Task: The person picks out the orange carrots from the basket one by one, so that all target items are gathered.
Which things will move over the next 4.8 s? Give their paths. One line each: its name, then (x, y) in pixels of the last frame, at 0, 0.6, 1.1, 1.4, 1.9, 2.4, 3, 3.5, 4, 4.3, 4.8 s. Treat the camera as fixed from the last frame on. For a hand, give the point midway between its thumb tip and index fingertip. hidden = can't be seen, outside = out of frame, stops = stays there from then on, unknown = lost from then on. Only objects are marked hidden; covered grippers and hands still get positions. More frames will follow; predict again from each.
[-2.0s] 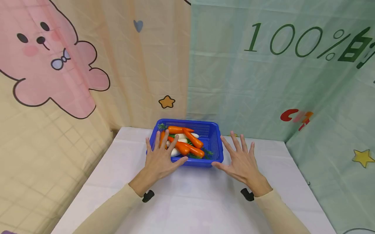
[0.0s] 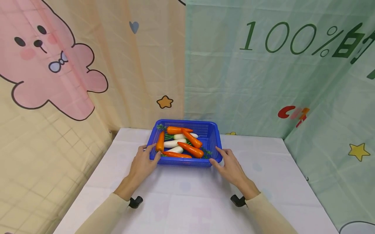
blue plastic basket: (184, 142) (185, 146) (186, 150) (186, 152) (185, 157) (185, 159) stops
orange carrot: (193, 140) (194, 143) (194, 146) (194, 148) (193, 153) stops
orange carrot: (192, 150) (193, 154) (194, 158) (194, 160) (193, 165) stops
orange carrot: (178, 155) (179, 159) (178, 164) (178, 167) (177, 173) (177, 176) stops
left hand: (155, 149) (153, 152) (151, 155) (150, 159) (147, 164) (147, 167) (153, 161) (156, 151) stops
right hand: (213, 154) (215, 158) (217, 162) (218, 165) (218, 170) (219, 173) (216, 169) (204, 154) (190, 151) (187, 153) (187, 153)

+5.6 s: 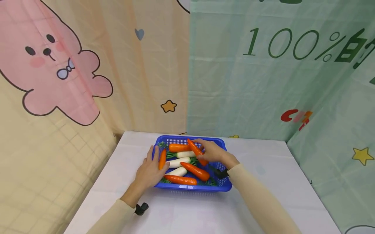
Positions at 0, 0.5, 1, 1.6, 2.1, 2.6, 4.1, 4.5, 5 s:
orange carrot: (198, 153) (208, 143) (226, 143) (238, 155) (237, 162) (241, 163) (242, 166) stops
right hand: (193, 151) (204, 141) (225, 141) (235, 152) (235, 156) (236, 156) (218, 147) (204, 152) (195, 163)

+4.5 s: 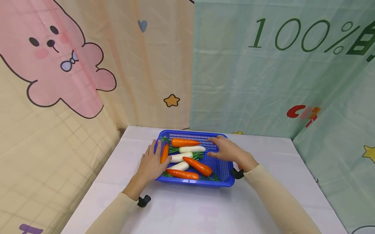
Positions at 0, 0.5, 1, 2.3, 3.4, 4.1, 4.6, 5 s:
orange carrot: (199, 166) (199, 166) (198, 166) (199, 164) (205, 151) (219, 144) (231, 144) (239, 145)
right hand: (206, 148) (197, 158) (192, 163) (194, 163) (202, 150) (216, 142) (228, 141) (236, 142)

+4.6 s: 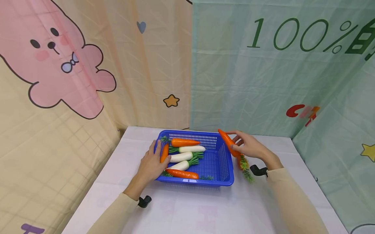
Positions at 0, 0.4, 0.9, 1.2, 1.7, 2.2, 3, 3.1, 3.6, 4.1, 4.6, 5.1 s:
orange carrot: (230, 144) (239, 144) (247, 150) (248, 153) (248, 157) stops
right hand: (228, 141) (236, 142) (245, 147) (246, 150) (247, 154) (248, 155) (246, 151) (245, 149) (228, 144) (205, 150) (188, 165) (181, 170)

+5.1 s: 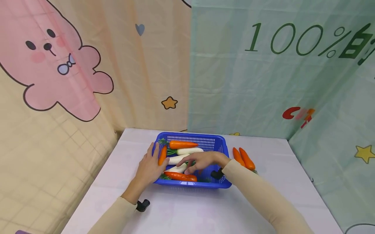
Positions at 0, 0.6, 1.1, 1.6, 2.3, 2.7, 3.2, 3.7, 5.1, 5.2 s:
orange carrot: (182, 177) (181, 177) (184, 174) (190, 165) (205, 150) (220, 144) (237, 143) (250, 148) (256, 159) (256, 159)
right hand: (179, 172) (180, 178) (181, 175) (187, 165) (203, 148) (219, 143) (236, 142) (251, 146) (258, 157) (258, 157)

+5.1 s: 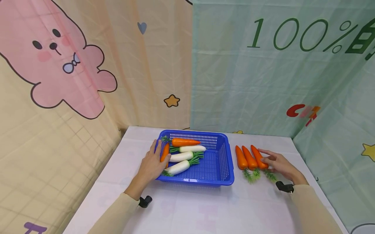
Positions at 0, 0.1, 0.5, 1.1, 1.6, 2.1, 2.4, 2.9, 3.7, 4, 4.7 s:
right hand: (261, 155) (261, 155) (260, 156) (260, 156) (260, 158) (261, 159) (262, 160) (261, 160) (259, 153) (247, 147) (212, 140)

